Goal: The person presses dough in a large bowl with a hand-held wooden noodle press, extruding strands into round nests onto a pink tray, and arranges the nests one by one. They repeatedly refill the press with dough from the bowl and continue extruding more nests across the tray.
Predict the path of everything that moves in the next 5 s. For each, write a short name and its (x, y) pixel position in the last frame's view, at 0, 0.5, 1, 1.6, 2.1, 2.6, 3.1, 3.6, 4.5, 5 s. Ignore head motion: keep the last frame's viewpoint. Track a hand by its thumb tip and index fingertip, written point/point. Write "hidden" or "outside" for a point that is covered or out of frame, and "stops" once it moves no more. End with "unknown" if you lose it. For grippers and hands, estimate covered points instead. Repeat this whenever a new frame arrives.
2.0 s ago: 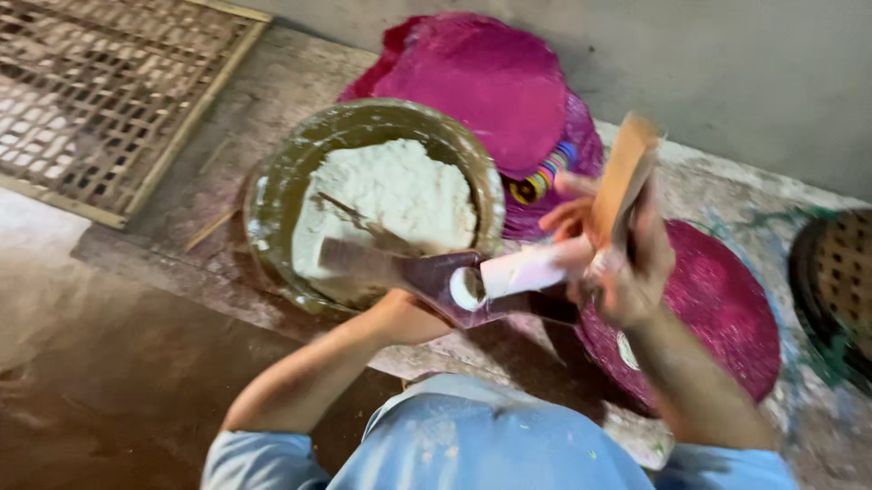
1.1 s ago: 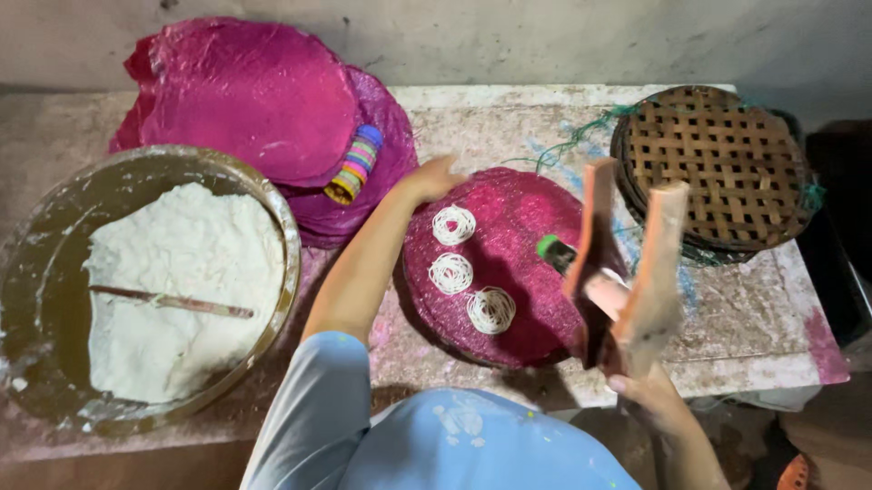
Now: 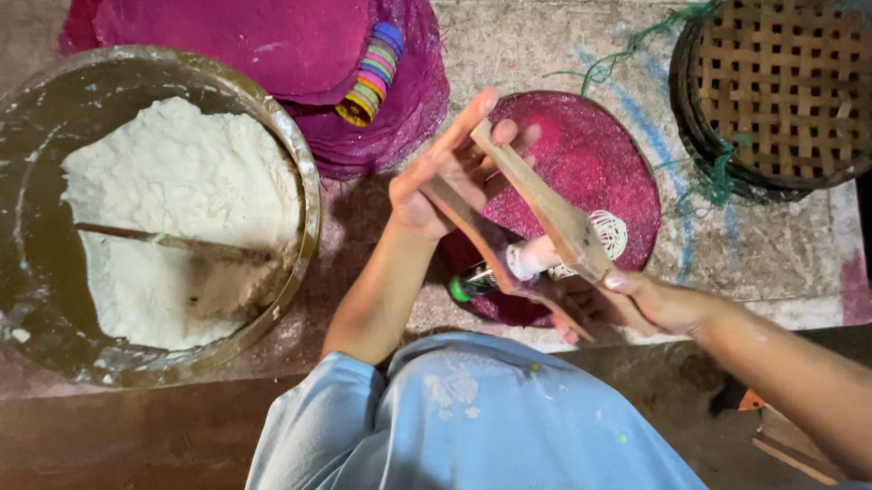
wooden noodle press: (538, 245) (514, 198) (518, 195) (525, 171) (534, 181) (530, 130) (539, 123) (542, 103) (570, 104) (584, 101)
left hand: (425, 161)/(486, 104) (400, 106)/(422, 113) (402, 105)/(425, 112) (452, 149)/(476, 157) (395, 86)/(458, 66) (402, 44)/(435, 59) (413, 35)/(443, 49) (469, 93)/(488, 116) (468, 2)/(498, 32) (481, 12)/(507, 35)
right hand: (604, 272)/(552, 299) (564, 221)/(564, 266) (570, 216)/(576, 258) (576, 200)/(581, 226) (601, 187)/(576, 236) (579, 142)/(587, 185) (587, 131)/(594, 174) (592, 124)/(590, 159) (620, 114)/(618, 157) (632, 110)/(633, 153)

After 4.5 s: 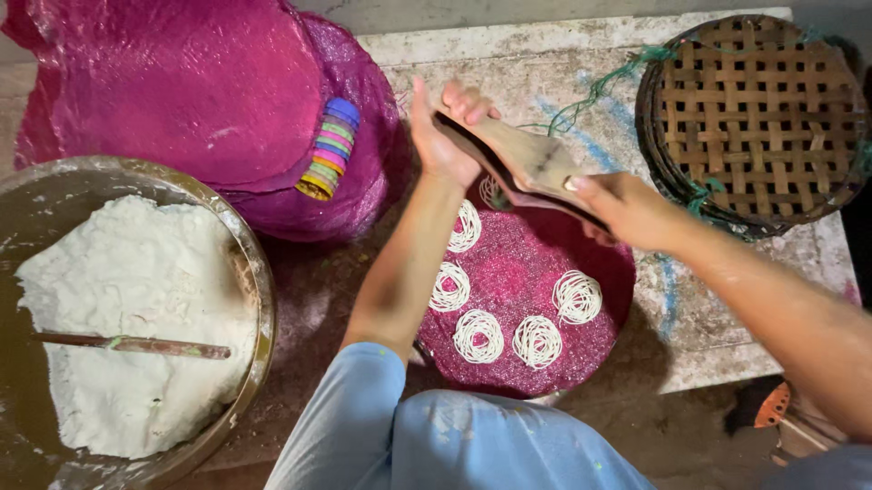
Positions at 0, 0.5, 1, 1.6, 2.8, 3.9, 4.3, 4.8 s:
wooden noodle press: (527, 169) (542, 163) (551, 143) (594, 184) (614, 173) outside (126, 449) outside
wooden dough spatula: (132, 344) (132, 344) (132, 344) (132, 344) (132, 344) (132, 344) (132, 344) (137, 320)
left hand: (414, 78)/(447, 104) (431, 83)/(459, 104) (491, 113)/(519, 138) (488, 82)/(535, 103) (537, 116)/(577, 140) outside (81, 479)/(116, 442) (62, 381)/(60, 374)
right hand: (578, 177)/(583, 214) (590, 172)/(597, 210) (606, 161)/(602, 196) (648, 199)/(636, 246) (672, 194)/(660, 230) outside/(459, 459) (278, 431)/(270, 405) (159, 319)/(139, 293)

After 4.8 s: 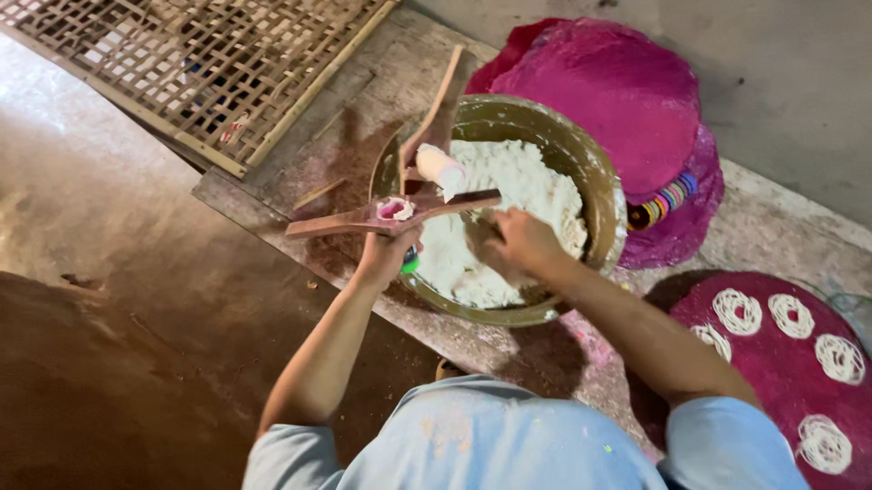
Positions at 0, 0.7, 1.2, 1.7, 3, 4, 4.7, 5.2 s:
wooden noodle press: (411, 188) (380, 185) (450, 195) (440, 200) (444, 204) (380, 122) (747, 387) outside
wooden dough spatula: (488, 225) (457, 244) (524, 242) (501, 220) (507, 215) (473, 225) stops
left hand: (421, 227)/(419, 222) (404, 206)/(391, 188) (445, 224)/(442, 172) (448, 234)/(439, 191) (453, 241)/(451, 197) (406, 161)/(397, 146) (696, 401)/(706, 369) outside
right hand: (494, 234)/(495, 210) (484, 269)/(471, 256) (565, 253)/(548, 249) (549, 240)/(540, 225) (567, 236)/(552, 223) (501, 251)/(491, 213) (836, 455)/outside outside/(870, 446)

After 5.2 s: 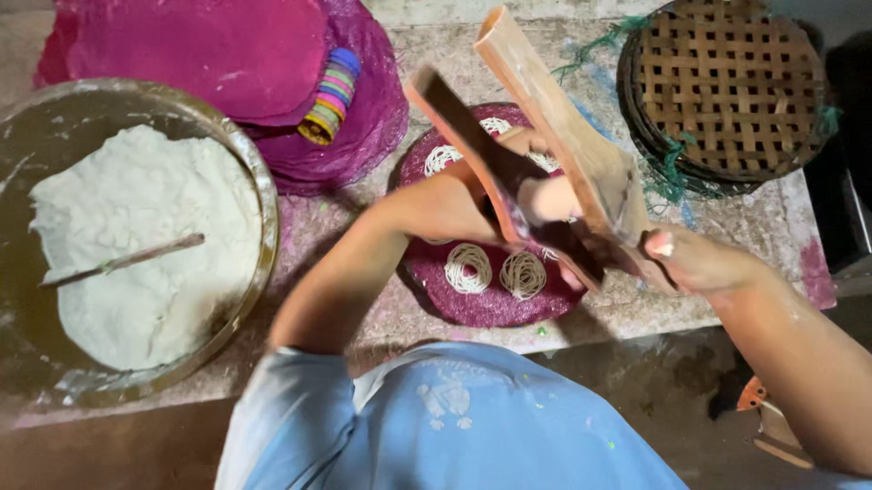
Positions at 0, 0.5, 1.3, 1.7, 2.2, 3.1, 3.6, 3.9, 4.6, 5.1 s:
wooden noodle press: (559, 191) (522, 167) (535, 155) (536, 152) (562, 162) (576, 145) (598, 143) (603, 136) (627, 146) (629, 149)
left hand: (506, 241)/(548, 162) (418, 100)/(441, 100) (429, 97)/(453, 96) (467, 137)/(495, 163) (457, 114)/(495, 100) (476, 68)/(499, 85) (522, 107)/(547, 123) (523, 149)/(520, 143) (537, 62)/(555, 94) (534, 70)/(550, 96)
right hand: (639, 236)/(572, 221) (578, 209)/(574, 253) (581, 197)/(594, 236) (579, 192)/(580, 222) (615, 206)/(590, 245) (613, 183)/(611, 229) (631, 184)/(629, 222) (635, 183)/(626, 212) (658, 193)/(653, 230) (656, 183)/(656, 227)

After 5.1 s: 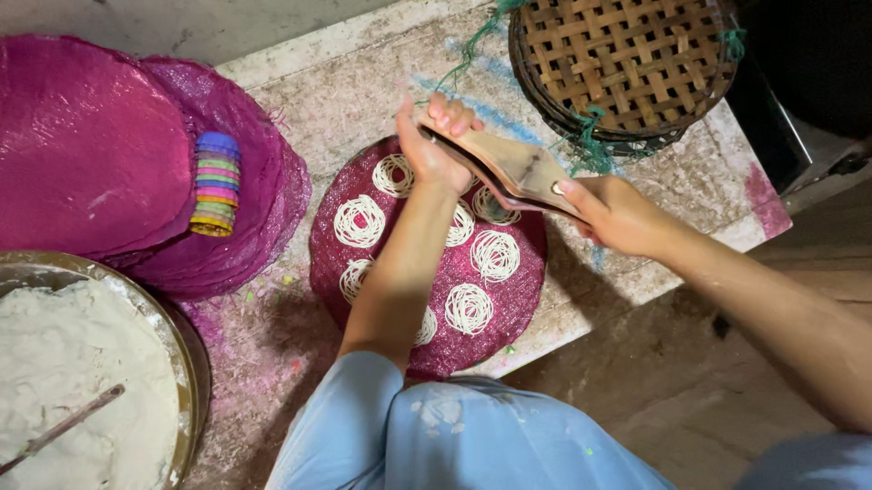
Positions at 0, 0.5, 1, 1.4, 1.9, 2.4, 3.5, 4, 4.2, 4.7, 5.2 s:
wooden noodle press: (515, 170) (540, 150) (596, 135) (585, 237) (592, 255) stops
round pink mesh liner: (429, 256) (429, 256) (429, 256) (429, 256) (429, 256) (429, 256) (434, 250) (446, 239) (449, 232) (452, 228) (507, 220)
woven bamboo tray with green strings: (624, 49) (624, 49) (624, 49) (624, 49) (634, 34) (634, 65) stops
left hand: (409, 94)/(434, 117) (452, 108)/(501, 132) (457, 183)/(452, 138) (307, 279)/(302, 257) (327, 315)/(329, 293) (322, 298)/(313, 274) (327, 270)/(317, 254) (316, 251)/(317, 238) (319, 249)/(319, 236) (328, 248)/(319, 249) (375, 164)/(368, 168)
right hand: (564, 181)/(581, 220) (589, 167)/(597, 200) (617, 190)/(611, 207) (589, 267)/(615, 257) (660, 91)/(691, 91) (623, 174)/(655, 154) (526, 204)/(535, 199) (539, 196)/(546, 193) (542, 192)/(548, 188) (545, 196)/(552, 192) (610, 143)/(609, 135)

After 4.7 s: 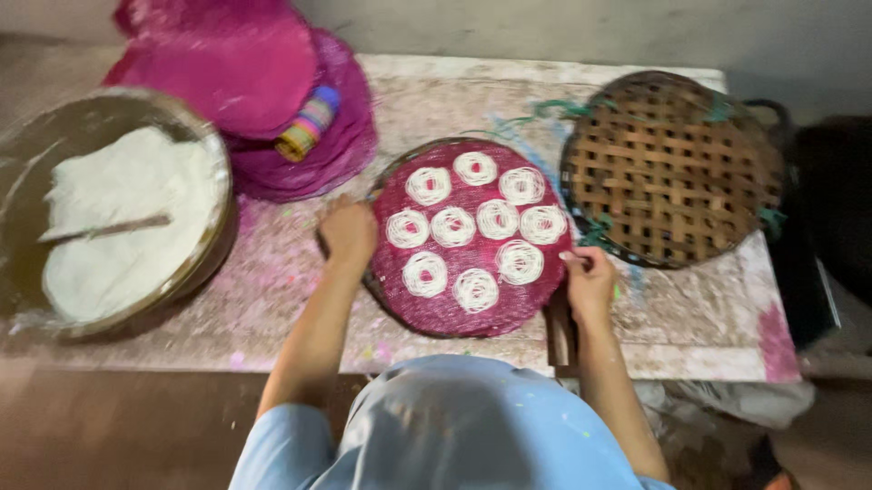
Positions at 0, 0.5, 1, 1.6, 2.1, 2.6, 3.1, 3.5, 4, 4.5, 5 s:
round pink mesh liner: (471, 235) (510, 238) (682, 170) (669, 193) (799, 348) (785, 426) (804, 443) (761, 378) (702, 324) (717, 319) (717, 319)
woven bamboo tray with green strings: (673, 169) (673, 169) (673, 169) (668, 201) (787, 356) (775, 432) (797, 449) (757, 384) (702, 330) (717, 323) (717, 323)
small woven bamboo tray: hidden hidden hidden (687, 162) (687, 162) (687, 162) (686, 165) (668, 131) stops
left hand: (369, 213)/(363, 211) (432, 154)/(426, 157) (614, 105)/(609, 108) (583, 139)/(592, 134) (603, 307)/(595, 338) (597, 178)/(590, 184) (744, 236)/(758, 250) (658, 193)/(662, 196) (512, 147)/(506, 142) (403, 163)/(406, 141) (305, 201)/(290, 175)
right hand: (563, 249)/(571, 249) (633, 220)/(635, 213) (782, 185)/(791, 184) (722, 280)/(736, 264) outside outside outside (717, 484)/(733, 484) (686, 418)/(719, 420) (734, 414)/(767, 427) (370, 182)/(367, 167)

